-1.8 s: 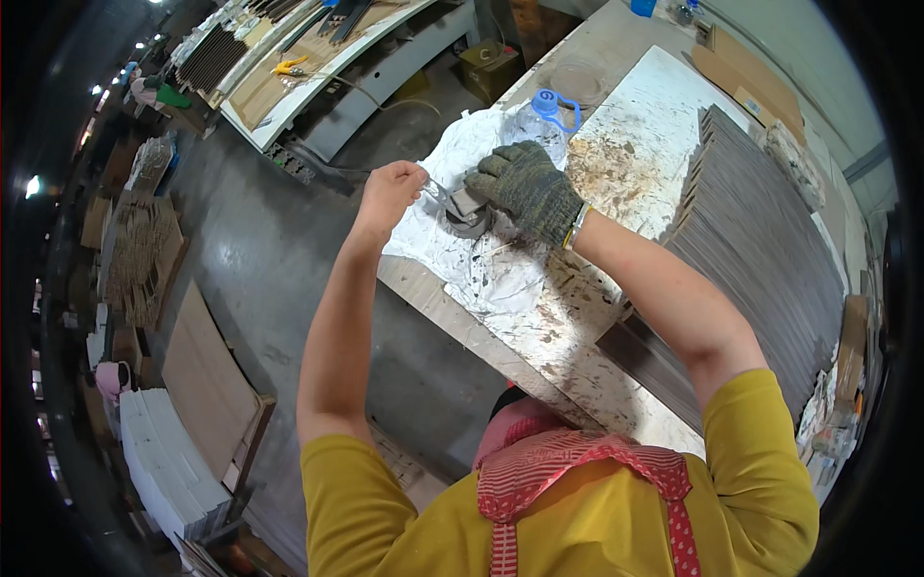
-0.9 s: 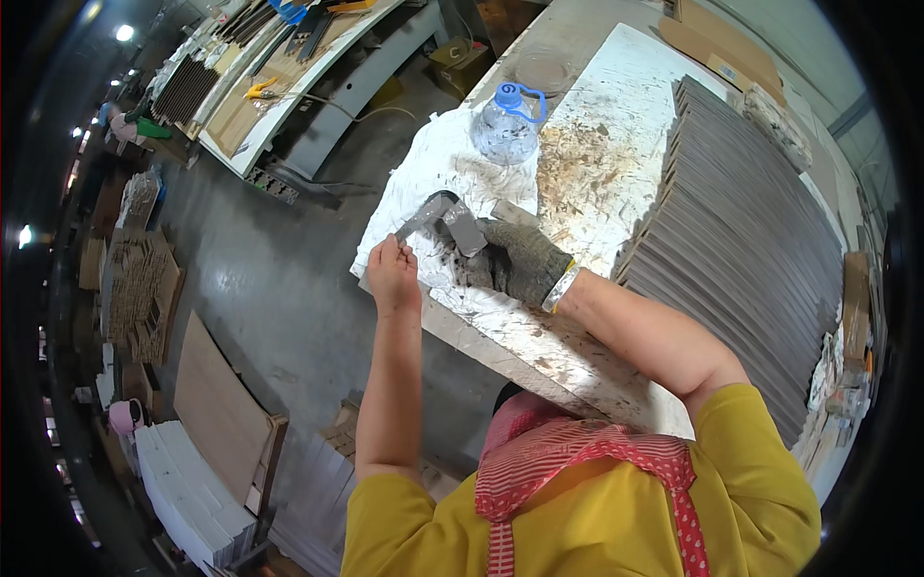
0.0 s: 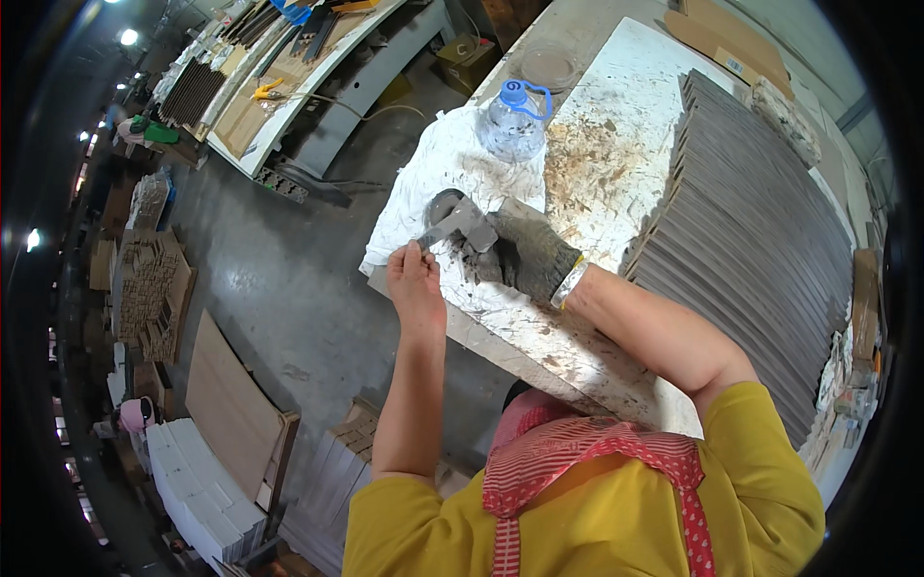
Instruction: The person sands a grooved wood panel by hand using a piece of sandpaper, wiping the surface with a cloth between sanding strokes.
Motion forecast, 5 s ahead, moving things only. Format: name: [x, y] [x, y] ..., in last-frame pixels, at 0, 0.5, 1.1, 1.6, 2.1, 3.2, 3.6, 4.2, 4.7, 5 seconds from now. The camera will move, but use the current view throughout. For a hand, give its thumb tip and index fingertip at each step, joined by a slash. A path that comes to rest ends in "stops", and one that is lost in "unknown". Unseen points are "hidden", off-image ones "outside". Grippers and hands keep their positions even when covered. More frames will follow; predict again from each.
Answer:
small grey sanding block: [474, 225] [472, 193] [479, 194] [513, 218] [764, 307] [814, 328] [829, 322] [839, 259] [851, 285] [840, 266]
thin metal putty scraper: [440, 231] [426, 221] [441, 210] [425, 213] [436, 220] stops
left hand: [411, 242]/[411, 246] [396, 228]/[395, 232] [415, 209]/[413, 214] [413, 206]/[406, 201] [619, 164]/[616, 155] [604, 151]/[595, 134] [605, 153]/[596, 135] [596, 150]/[590, 134] stops
right hand: [488, 211]/[473, 221] [481, 196]/[483, 209] [484, 201]/[481, 198] [537, 228]/[511, 242] [777, 326]/[752, 299] [823, 338]/[809, 318] [834, 333]/[825, 316] [840, 270]/[848, 262] [848, 294]/[858, 291] [840, 280]/[848, 266]

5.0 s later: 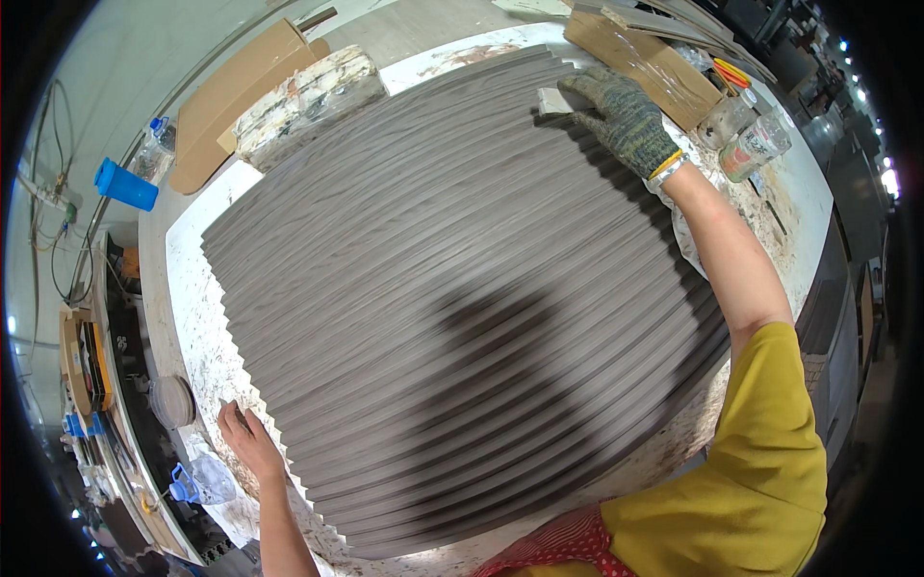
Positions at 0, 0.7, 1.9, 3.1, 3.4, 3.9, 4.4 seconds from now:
small grey sanding block: [554, 101] [503, 141] [469, 154] [279, 257] [242, 286] [269, 198] [257, 268]
left hand: [245, 413]/[233, 404] [246, 413]/[233, 403] [250, 412]/[237, 402] [258, 405]/[242, 396] [261, 404]/[236, 393] [265, 404]/[236, 388] [251, 334]/[248, 312]
right hand: [575, 113]/[566, 82] [533, 136]/[510, 114] [491, 157]/[474, 135] [303, 248]/[294, 244] [262, 279]/[249, 273] [269, 213]/[280, 180] [284, 260]/[261, 250]

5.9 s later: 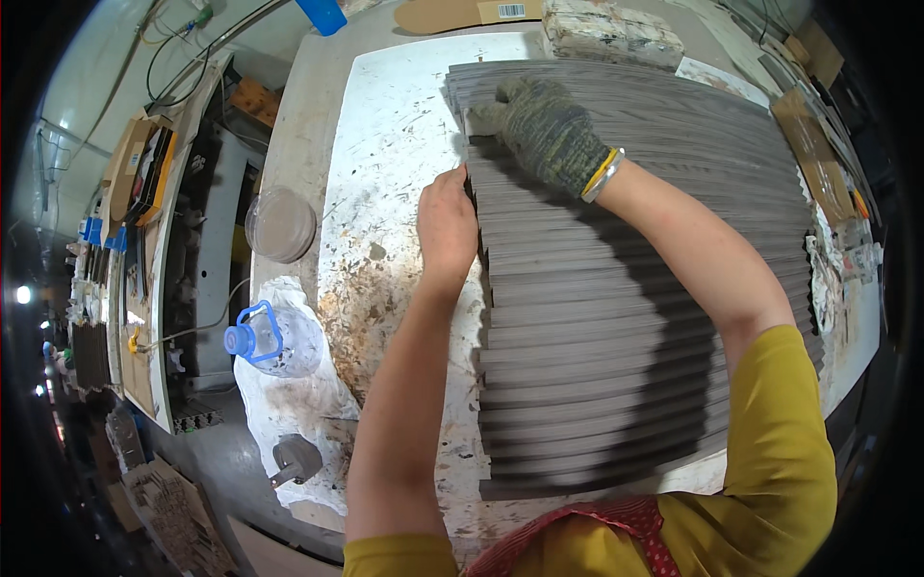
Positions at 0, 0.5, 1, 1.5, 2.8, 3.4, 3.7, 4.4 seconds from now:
small grey sanding block: [478, 123] [551, 133] [608, 131] [580, 127] [666, 135] [701, 141] [703, 142] [754, 165]
left hand: [457, 192]/[460, 168] [447, 196]/[449, 175] [444, 192]/[445, 172] [448, 194]/[450, 172] [429, 198]/[430, 176] [418, 196]/[423, 172] [427, 189]/[426, 174] [398, 181]/[392, 180]
right hand: [505, 129]/[482, 105] [580, 153]/[571, 131] [631, 142]/[616, 117] [611, 138]/[596, 109] [679, 155]/[676, 138] [715, 159]/[715, 140] [722, 158]/[718, 150] [768, 178]/[768, 158]

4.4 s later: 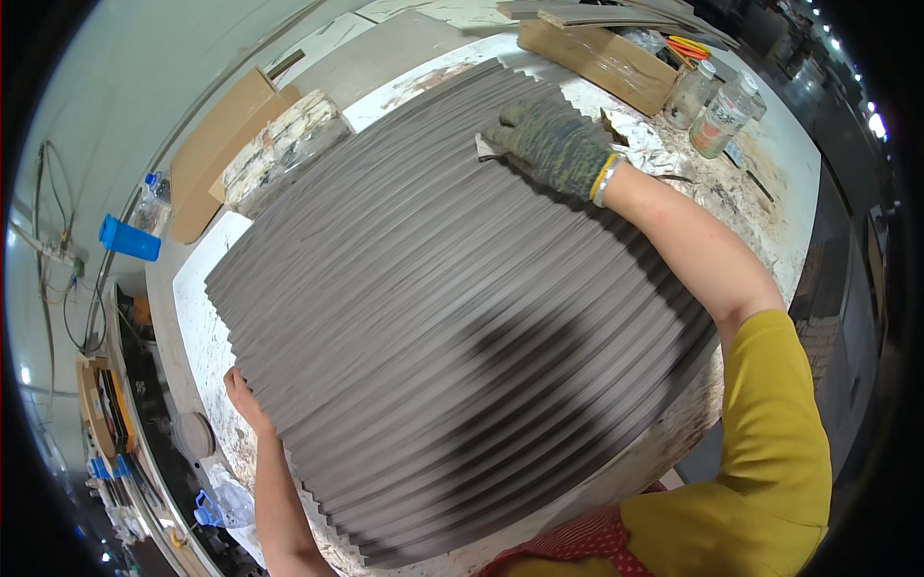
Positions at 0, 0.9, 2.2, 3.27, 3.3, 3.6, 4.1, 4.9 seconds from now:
small grey sanding block: [488, 146] [581, 77] [506, 105] [400, 212] [395, 217] [358, 251] [280, 338] [275, 533]
left hand: [235, 371]/[237, 366] [235, 378]/[235, 371] [238, 372]/[242, 368] [255, 368]/[254, 359] [257, 368]/[254, 358] [266, 369]/[259, 352] [261, 361]/[258, 360] outside
right hand: [516, 143]/[502, 121] [590, 91]/[588, 61] [528, 121]/[522, 85] [424, 221]/[405, 187] [421, 226]/[402, 192] [381, 265]/[361, 231] [270, 356]/[279, 314] [276, 530]/[280, 529]

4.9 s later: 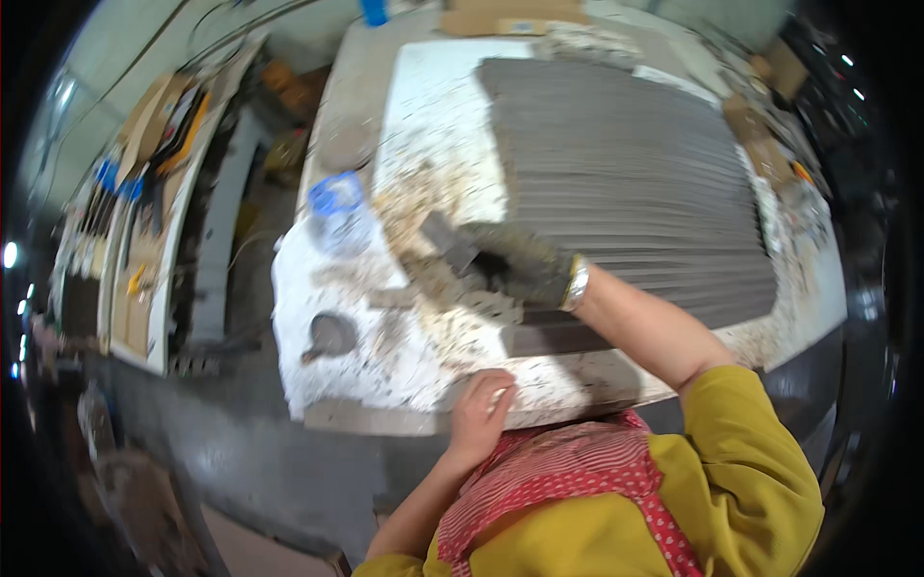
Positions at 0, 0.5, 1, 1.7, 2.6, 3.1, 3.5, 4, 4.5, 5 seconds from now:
small grey sanding block: [449, 242] [656, 167] [529, 97] [520, 107] [544, 102] [557, 102] [537, 99] [496, 93] [596, 109] [551, 96]
left hand: [512, 389]/[509, 382] [483, 190]/[481, 176] [470, 164]/[467, 153] [472, 163]/[470, 154] [471, 163]/[471, 157] [471, 149]/[470, 136] [482, 132]/[484, 122] stops
right hand: [469, 233]/[454, 244] [658, 179]/[660, 159] [545, 111]/[533, 91] [543, 111]/[521, 101] [566, 111]/[548, 95] [576, 112]/[560, 93] [556, 111]/[539, 90] [509, 99]/[494, 86] [607, 118]/[601, 102] [569, 108]/[558, 91]

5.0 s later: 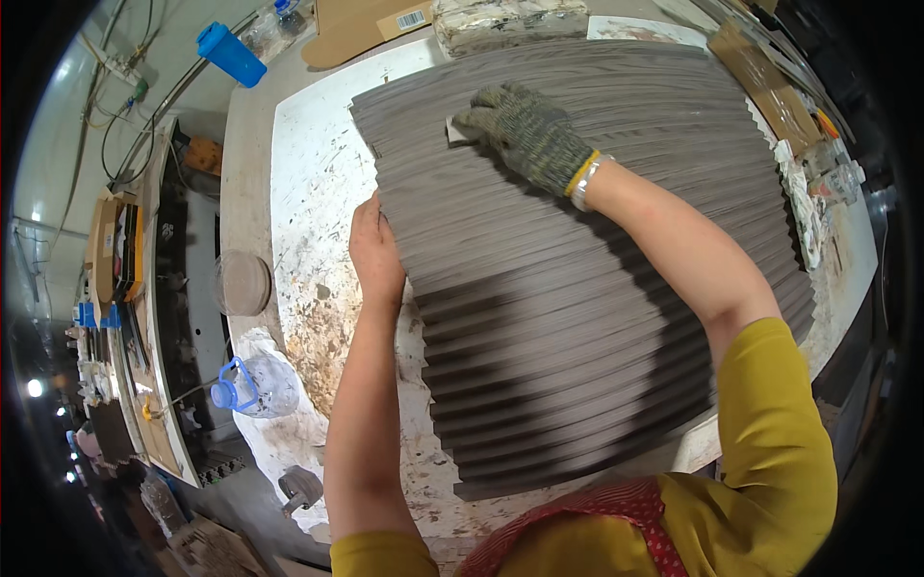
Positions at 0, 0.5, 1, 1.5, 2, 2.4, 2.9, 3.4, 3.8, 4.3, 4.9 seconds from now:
small grey sanding block: [458, 130] [489, 137] [523, 110] [546, 96] [588, 89] [592, 107] [620, 104] [650, 102] [676, 87] [473, 118] [453, 121]
left hand: [380, 216]/[381, 193] [377, 217]/[376, 197] [375, 221]/[371, 201] [372, 220]/[371, 203] [366, 222]/[367, 206] [363, 223]/[364, 207] [358, 226]/[358, 207] [355, 231]/[354, 210] [363, 226]/[363, 208] [379, 217]/[381, 199] [369, 224]/[370, 204]
right hand: [490, 137]/[465, 117] [525, 145]/[493, 123] [551, 117]/[526, 96] [569, 114]/[551, 87] [617, 110]/[596, 79] [626, 120]/[597, 96] [646, 110]/[634, 88] [675, 126]/[657, 95] [698, 102]/[686, 73] [500, 131]/[477, 113] [467, 135]/[458, 121]

